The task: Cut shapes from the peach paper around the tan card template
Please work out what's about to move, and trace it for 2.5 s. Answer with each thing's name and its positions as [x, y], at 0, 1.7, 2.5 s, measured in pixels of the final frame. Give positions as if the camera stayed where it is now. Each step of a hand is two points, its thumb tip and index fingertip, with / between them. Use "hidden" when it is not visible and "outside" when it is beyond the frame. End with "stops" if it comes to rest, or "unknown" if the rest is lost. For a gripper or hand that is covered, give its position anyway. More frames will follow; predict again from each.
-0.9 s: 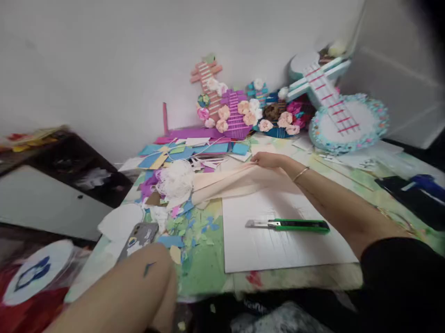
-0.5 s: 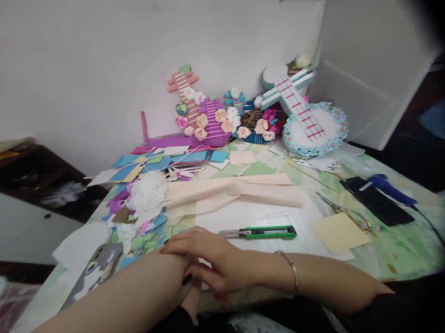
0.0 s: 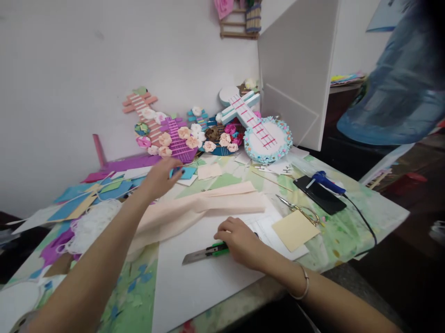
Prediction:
long peach paper sheet: [195, 209] [207, 182] [161, 226]
left hand: [181, 177]/[181, 169] [196, 165]/[190, 166] [179, 197]/[174, 197]
right hand: [227, 240]/[216, 243] [259, 195]/[276, 169] [264, 219]/[264, 222]

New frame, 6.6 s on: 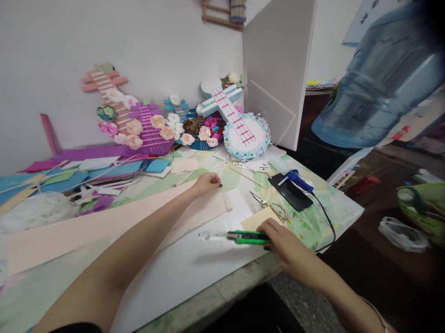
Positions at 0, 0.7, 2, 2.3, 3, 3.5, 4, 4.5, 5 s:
long peach paper sheet: [118, 233] [120, 233] [148, 225] [149, 225] [152, 224] [157, 221] stops
green utility knife: [242, 237] [230, 179] [224, 188] stops
left hand: [223, 183]/[222, 180] [216, 183]/[215, 180] [214, 186]/[212, 186] [214, 185]/[211, 185] [213, 192]/[210, 195] [223, 225]/[229, 217] stops
right hand: [270, 245]/[258, 239] [234, 201]/[237, 197] [233, 208]/[232, 204] stops

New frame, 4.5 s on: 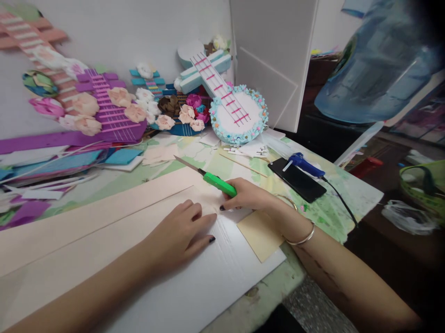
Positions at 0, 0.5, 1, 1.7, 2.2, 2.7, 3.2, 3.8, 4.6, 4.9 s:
long peach paper sheet: [101, 237] [98, 239] [97, 238] [97, 236] [99, 234] [101, 234] [100, 235] [99, 237] [97, 240] [91, 242]
green utility knife: [213, 179] [212, 181] [215, 176] [221, 170] [226, 166] [223, 168] [214, 176] stops
left hand: [210, 235]/[216, 221] [214, 234]/[220, 218] [213, 234]/[220, 217] [203, 207]/[205, 210] [201, 188]/[198, 183] [208, 184]/[205, 183] [209, 185]/[204, 183] [206, 184]/[203, 183] [216, 239]/[223, 217] [223, 240]/[225, 214]
right hand: [223, 208]/[228, 200] [226, 206]/[228, 199] [226, 206]/[230, 199] [234, 199]/[233, 195] [234, 196]/[234, 191] [231, 198]/[232, 193] [224, 208]/[229, 198] stops

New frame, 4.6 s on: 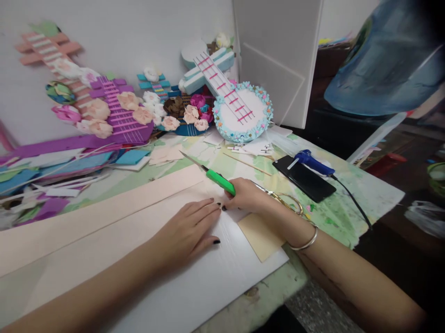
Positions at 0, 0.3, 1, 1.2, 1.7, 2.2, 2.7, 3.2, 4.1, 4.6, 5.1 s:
long peach paper sheet: [108, 234] [103, 236] [103, 236] [91, 239] [97, 236] [103, 234] [107, 232] [100, 235] [105, 231] stops
green utility knife: [214, 177] [215, 177] [238, 152] [244, 165] [260, 190] [256, 186] [254, 181] [252, 185] [253, 205] [253, 203] [250, 201]
left hand: [215, 237]/[223, 215] [222, 238]/[225, 213] [216, 233]/[220, 220] [206, 209]/[207, 205] [214, 183]/[213, 180] [210, 180]/[209, 175] [211, 176]/[209, 173] [212, 166]/[214, 165] [210, 183]/[210, 181] [208, 183]/[206, 179] unknown
right hand: [226, 207]/[230, 200] [226, 207]/[231, 199] [238, 171]/[239, 171] [259, 179]/[257, 172] [279, 193]/[273, 188] [274, 190]/[266, 185] [270, 186]/[265, 181] [267, 188]/[259, 182] [273, 204]/[260, 197] [273, 201]/[258, 195] [270, 198]/[255, 193]

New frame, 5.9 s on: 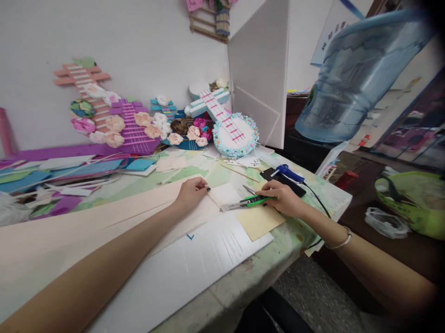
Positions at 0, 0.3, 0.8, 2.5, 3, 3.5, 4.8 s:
green utility knife: [249, 202] [253, 204] [250, 203] [243, 204] [240, 202] [242, 206] [248, 207]
tan card template: [260, 221] [263, 225] [263, 224] [268, 227] stops
right hand: [265, 200]/[254, 195] [270, 204]/[258, 198] [266, 203]/[255, 197] [260, 205]/[248, 198] [256, 201]/[244, 195] [259, 205]/[246, 199] [265, 208]/[252, 202]

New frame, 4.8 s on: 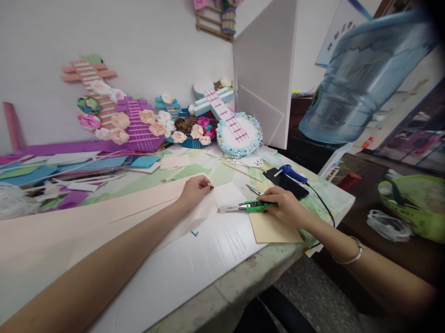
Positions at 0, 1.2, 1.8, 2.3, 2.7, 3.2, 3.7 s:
long peach paper sheet: [117, 226] [118, 226] [111, 235] [111, 235] [111, 235] [111, 235] [111, 228]
green utility knife: [251, 206] [261, 195] [256, 193] [255, 191] stops
thin peach paper offcut: hidden [203, 184] [58, 226] outside outside hidden hidden
left hand: [213, 184]/[212, 182] [205, 171]/[204, 169] [48, 225]/[47, 230] outside unknown
right hand: [268, 207]/[255, 201] [273, 201]/[268, 191] [267, 200]/[261, 187] [263, 199]/[261, 189] stops

